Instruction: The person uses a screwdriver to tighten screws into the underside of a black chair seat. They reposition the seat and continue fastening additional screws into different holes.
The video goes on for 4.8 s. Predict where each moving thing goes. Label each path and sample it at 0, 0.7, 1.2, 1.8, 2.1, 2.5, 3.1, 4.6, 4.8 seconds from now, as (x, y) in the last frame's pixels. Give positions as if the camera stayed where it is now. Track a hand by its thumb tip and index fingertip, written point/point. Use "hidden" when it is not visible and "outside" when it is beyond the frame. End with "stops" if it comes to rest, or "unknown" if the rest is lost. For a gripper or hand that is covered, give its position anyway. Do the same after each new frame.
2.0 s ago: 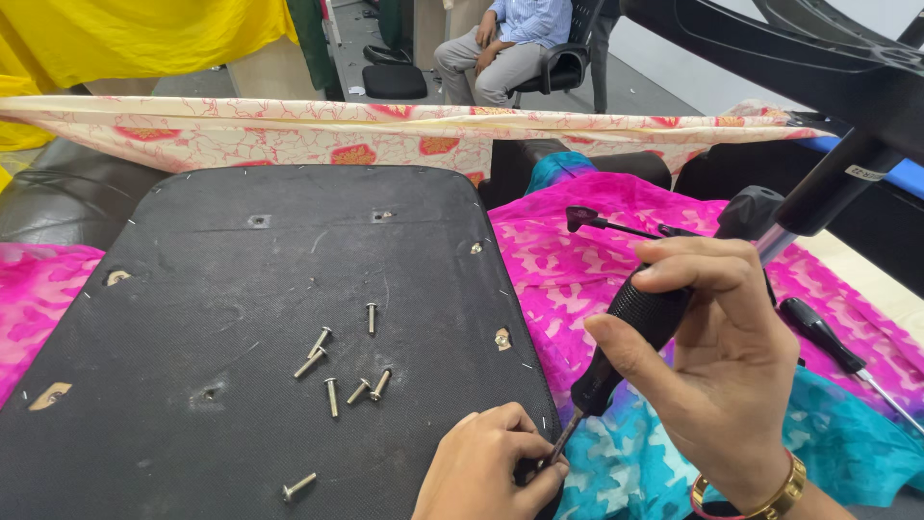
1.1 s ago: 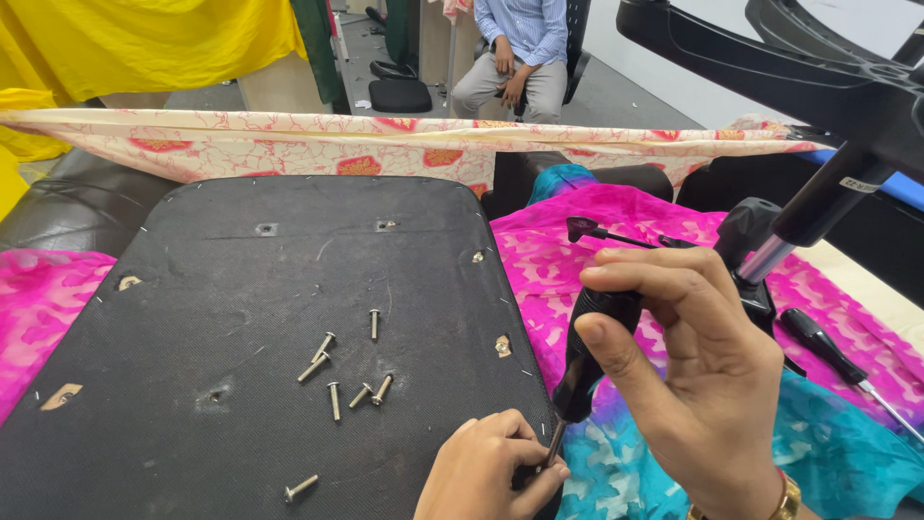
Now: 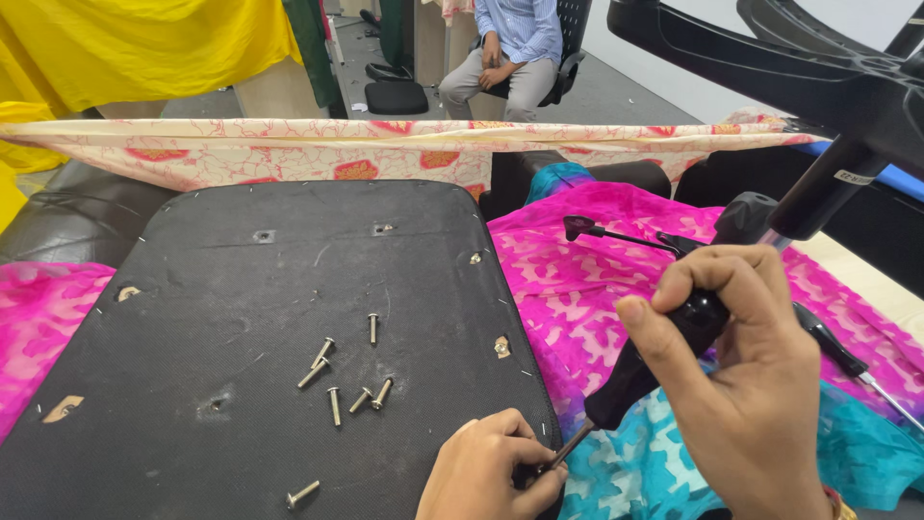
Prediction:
black-handled screwdriver: (631, 378) (613, 382) (608, 377) (576, 383) (586, 380) (603, 377) (593, 390) (568, 382) (572, 372)
right hand: (629, 305)/(650, 288) (596, 327)/(615, 280) (616, 343)/(624, 298) (610, 339)/(567, 293) (576, 324)/(583, 288) (649, 323)/(610, 271) (575, 327)/(598, 288) (551, 313)/(564, 270) (540, 290)/(564, 272)

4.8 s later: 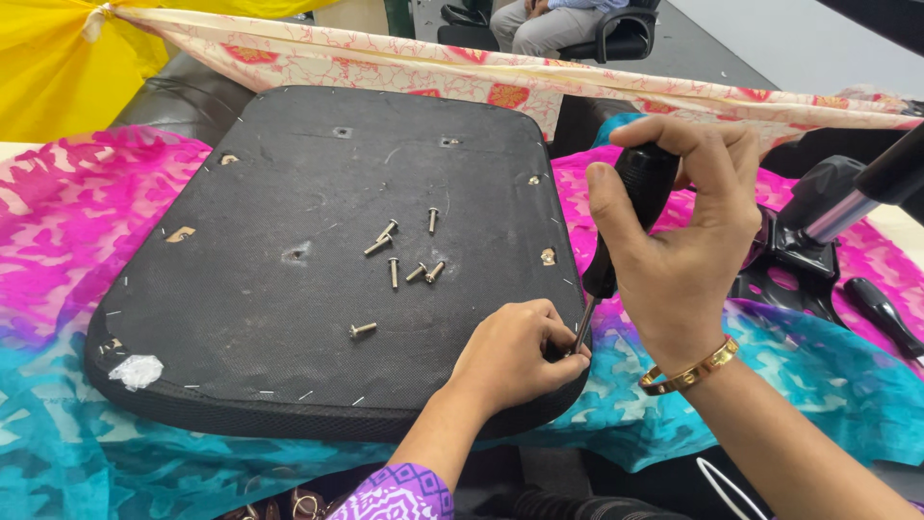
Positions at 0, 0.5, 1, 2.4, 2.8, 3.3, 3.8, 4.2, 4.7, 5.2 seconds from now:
black-handled screwdriver: (612, 243) (639, 236) (617, 242) (627, 259) (622, 248) (622, 268) (634, 244) (623, 265) (628, 249) (629, 256)
right hand: (595, 164)/(620, 146) (674, 161)/(673, 114) (637, 191)/(641, 126) (639, 193)/(669, 160) (680, 190)/(666, 141) (613, 181)/(652, 180) (682, 190)/(664, 138) (615, 187)/(649, 170) (674, 194)/(669, 143) (626, 190)/(663, 162)

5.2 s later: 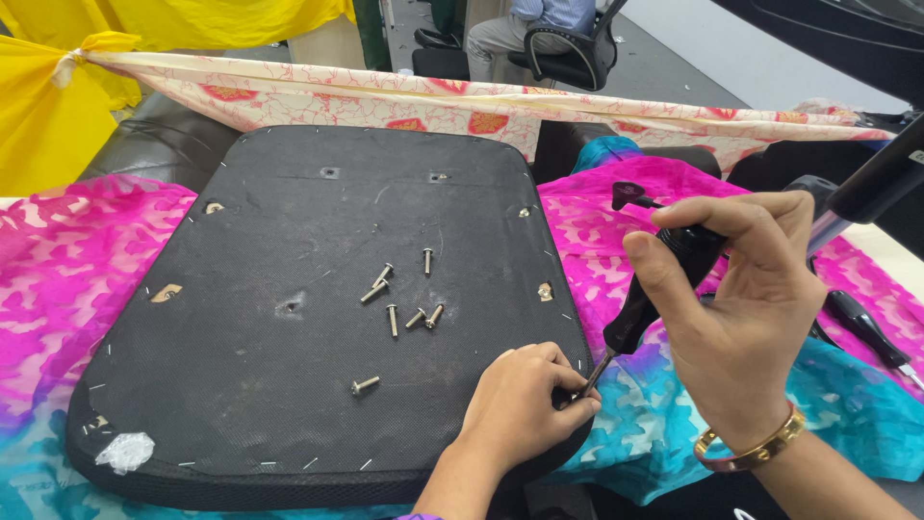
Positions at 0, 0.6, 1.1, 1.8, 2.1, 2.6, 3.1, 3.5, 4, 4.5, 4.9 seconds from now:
black-handled screwdriver: (640, 306) (621, 299) (644, 302) (630, 296) (645, 306) (640, 302) (689, 305) (710, 323) (670, 315) (646, 302) (644, 306)
left hand: (594, 409)/(589, 400) (591, 409)/(587, 403) (588, 409)/(583, 400) (587, 410)/(585, 404) (589, 407)/(586, 401) (592, 413)/(585, 399) (593, 409)/(583, 389) (597, 406)/(588, 384) (704, 323)/(679, 342) (703, 330)/(677, 337) (709, 301)/(686, 311)
right hand: (633, 242)/(667, 214) (631, 248)/(629, 210) (649, 227)/(665, 194) (635, 254)/(646, 199) (629, 230)/(657, 207) (650, 264)/(655, 203) (712, 253)/(724, 222) (764, 267)/(741, 256) (694, 250)/(671, 261) (670, 275)/(650, 225) (635, 278)/(662, 221)

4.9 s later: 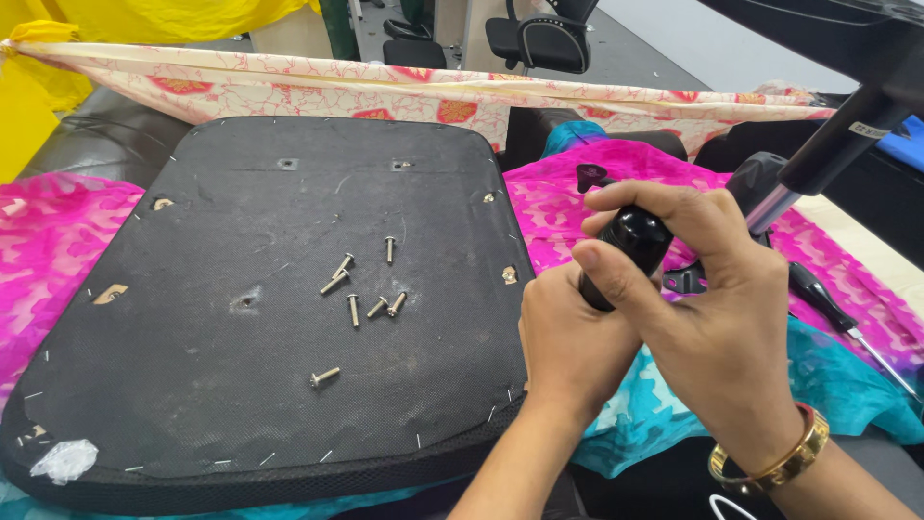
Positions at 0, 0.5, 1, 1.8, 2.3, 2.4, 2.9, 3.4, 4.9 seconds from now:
black-handled screwdriver: (599, 285) (598, 266) (615, 253) (625, 264) (618, 256) (628, 259) (613, 260) (612, 265) (602, 266)
left hand: (662, 277)/(643, 289) (661, 277)/(638, 287) (672, 273)/(644, 289) (659, 301)/(617, 311) (662, 273)/(638, 244) (664, 283)/(625, 235) (607, 262)/(613, 239) (647, 287)/(639, 290) (651, 292)/(624, 278)
right hand: (584, 256)/(609, 198) (634, 238)/(616, 191) (614, 218)/(636, 166) (609, 216)/(639, 194) (631, 208)/(636, 178) (637, 201)/(652, 181) (651, 203)/(636, 147) (595, 224)/(630, 180) (653, 216)/(624, 172)

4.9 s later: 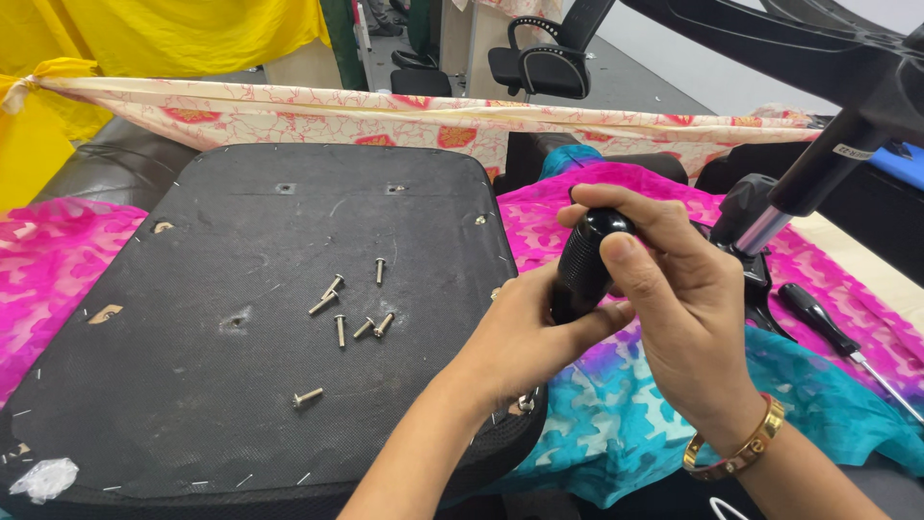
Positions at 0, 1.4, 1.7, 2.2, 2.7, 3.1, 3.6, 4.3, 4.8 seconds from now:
black-handled screwdriver: (576, 289) (588, 307) (598, 303) (573, 307) (581, 301) (579, 297) (598, 290) (574, 287) (580, 286)
left hand: (626, 314)/(602, 301) (628, 308)/(617, 313) (626, 341)/(622, 350) (620, 317)/(585, 325) (620, 319)/(596, 356) (622, 292)/(586, 313) (638, 320)/(632, 334) (619, 302)/(604, 332) (626, 317)/(608, 332)
right hand: (617, 241)/(590, 199) (579, 280)/(605, 226) (568, 271)/(613, 219) (578, 282)/(611, 228) (612, 283)/(612, 221) (598, 272)/(610, 223) (585, 242)/(635, 212) (588, 246)/(594, 205) (604, 252)/(617, 204)

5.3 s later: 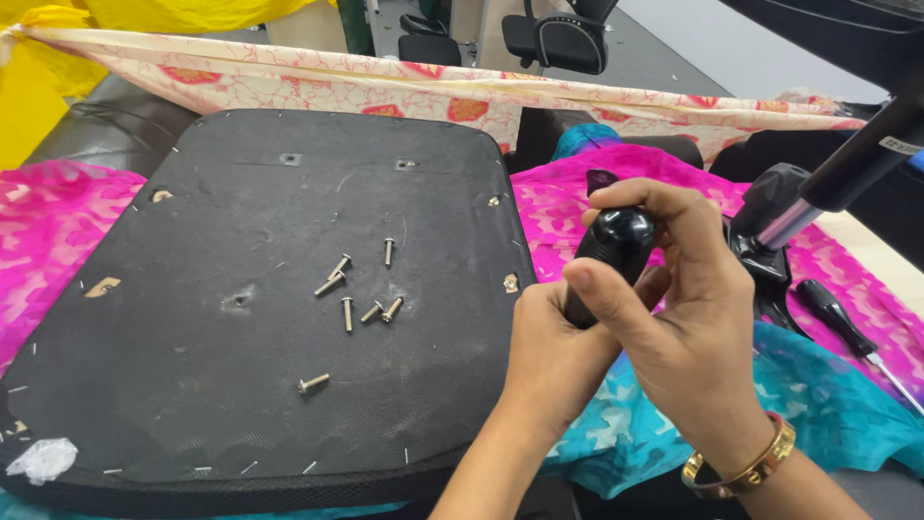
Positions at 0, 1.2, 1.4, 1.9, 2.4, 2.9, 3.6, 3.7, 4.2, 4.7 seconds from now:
black-handled screwdriver: (589, 292) (619, 307) (626, 308) (632, 296) (613, 300) (617, 287) (619, 294) (629, 302) (608, 283) (612, 306)
left hand: (644, 297)/(626, 325) (656, 328)/(630, 359) (670, 334)/(641, 360) (673, 298)/(651, 305) (666, 319)/(650, 336) (666, 270)/(632, 274) (676, 295)/(630, 293) (677, 297)/(634, 294) (661, 305)/(637, 323) (641, 339)/(619, 350)
right hand: (584, 276)/(621, 210) (608, 268)/(667, 218) (656, 273)/(648, 202) (623, 249)/(653, 216) (645, 281)/(632, 203) (597, 268)/(628, 220) (605, 265)/(625, 215) (605, 262)/(630, 224) (626, 267)/(624, 206) (604, 270)/(641, 221)

